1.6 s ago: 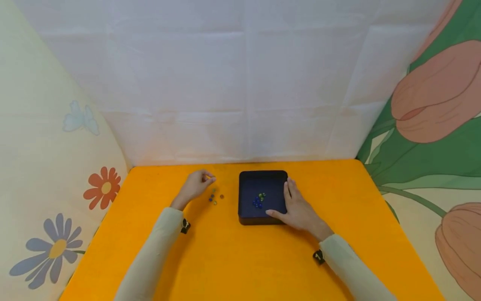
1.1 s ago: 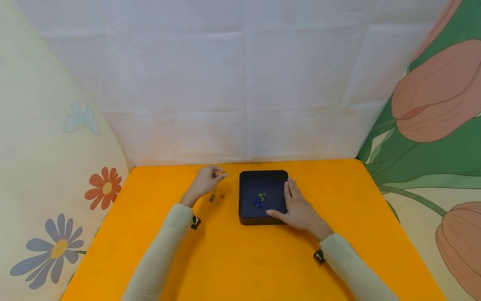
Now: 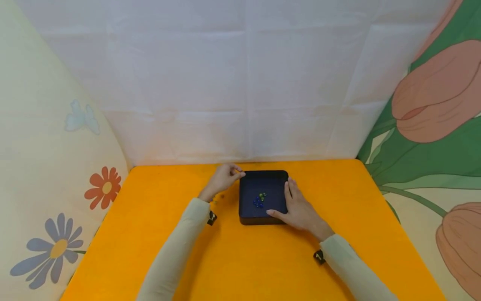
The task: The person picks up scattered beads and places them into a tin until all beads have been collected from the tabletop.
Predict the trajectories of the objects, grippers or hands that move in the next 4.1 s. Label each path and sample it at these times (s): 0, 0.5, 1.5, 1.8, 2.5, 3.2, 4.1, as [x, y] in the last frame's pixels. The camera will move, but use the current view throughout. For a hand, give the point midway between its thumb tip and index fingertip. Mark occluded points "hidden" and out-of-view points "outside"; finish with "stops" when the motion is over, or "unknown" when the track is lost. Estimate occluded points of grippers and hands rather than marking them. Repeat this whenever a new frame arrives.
green glass bead: [243, 172] [249, 171] [269, 168] [274, 168] [278, 171] hidden [272, 196]
left hand: [236, 174] [242, 172] [260, 169] [264, 170] [269, 174] [267, 173] [254, 169]

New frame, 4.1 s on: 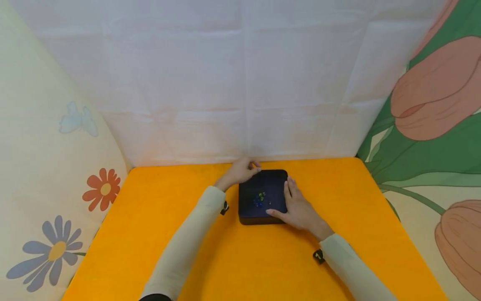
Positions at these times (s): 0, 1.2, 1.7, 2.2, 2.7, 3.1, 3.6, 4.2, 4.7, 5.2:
blue glass bead: hidden hidden [210, 199] [211, 199] [210, 199] [210, 199] [210, 198] [208, 195] [215, 186] [224, 177]
left hand: [253, 169] [204, 196] [203, 202] [203, 201] [203, 201] [203, 201] [202, 199] [201, 194] [209, 188] [218, 180]

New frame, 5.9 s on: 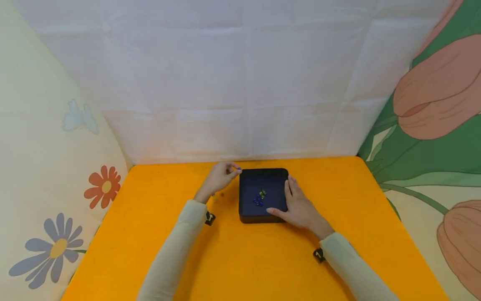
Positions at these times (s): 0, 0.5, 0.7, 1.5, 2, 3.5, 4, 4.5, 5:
blue glass bead: [238, 168] [249, 167] [253, 166] [263, 164] [269, 165] hidden hidden hidden hidden
left hand: [233, 171] [243, 169] [246, 167] [257, 166] [263, 167] [264, 170] [261, 169] [258, 169] [241, 175]

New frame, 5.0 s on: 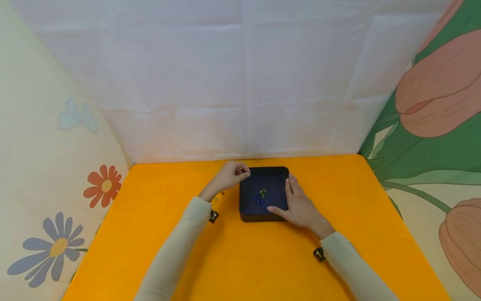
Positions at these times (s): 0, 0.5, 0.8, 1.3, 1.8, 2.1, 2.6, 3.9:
left hand: [242, 174] [221, 186] [215, 193] [209, 199] stops

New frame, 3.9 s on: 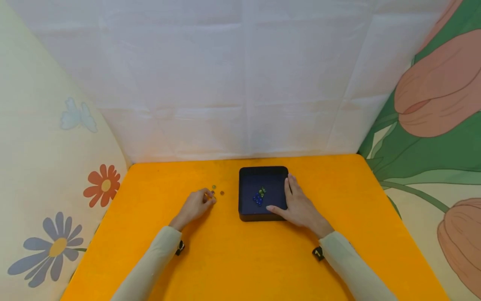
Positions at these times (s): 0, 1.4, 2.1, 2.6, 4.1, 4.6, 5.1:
pale green glass bead: [214, 197] [223, 188] [230, 179] [242, 174] [270, 163] [276, 164] [274, 174]
left hand: [207, 199] [215, 189] [223, 181] [234, 174] [264, 166] [268, 167] [266, 169]

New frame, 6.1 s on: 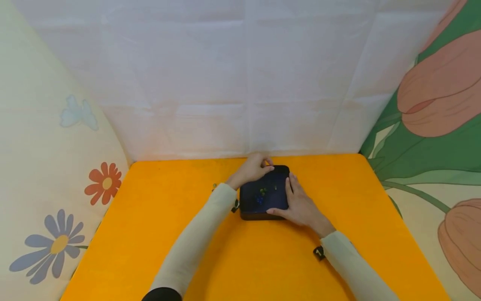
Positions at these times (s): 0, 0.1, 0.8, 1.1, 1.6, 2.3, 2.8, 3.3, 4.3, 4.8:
left hand: [266, 167] [263, 168] [238, 178] [220, 182] [207, 190] stops

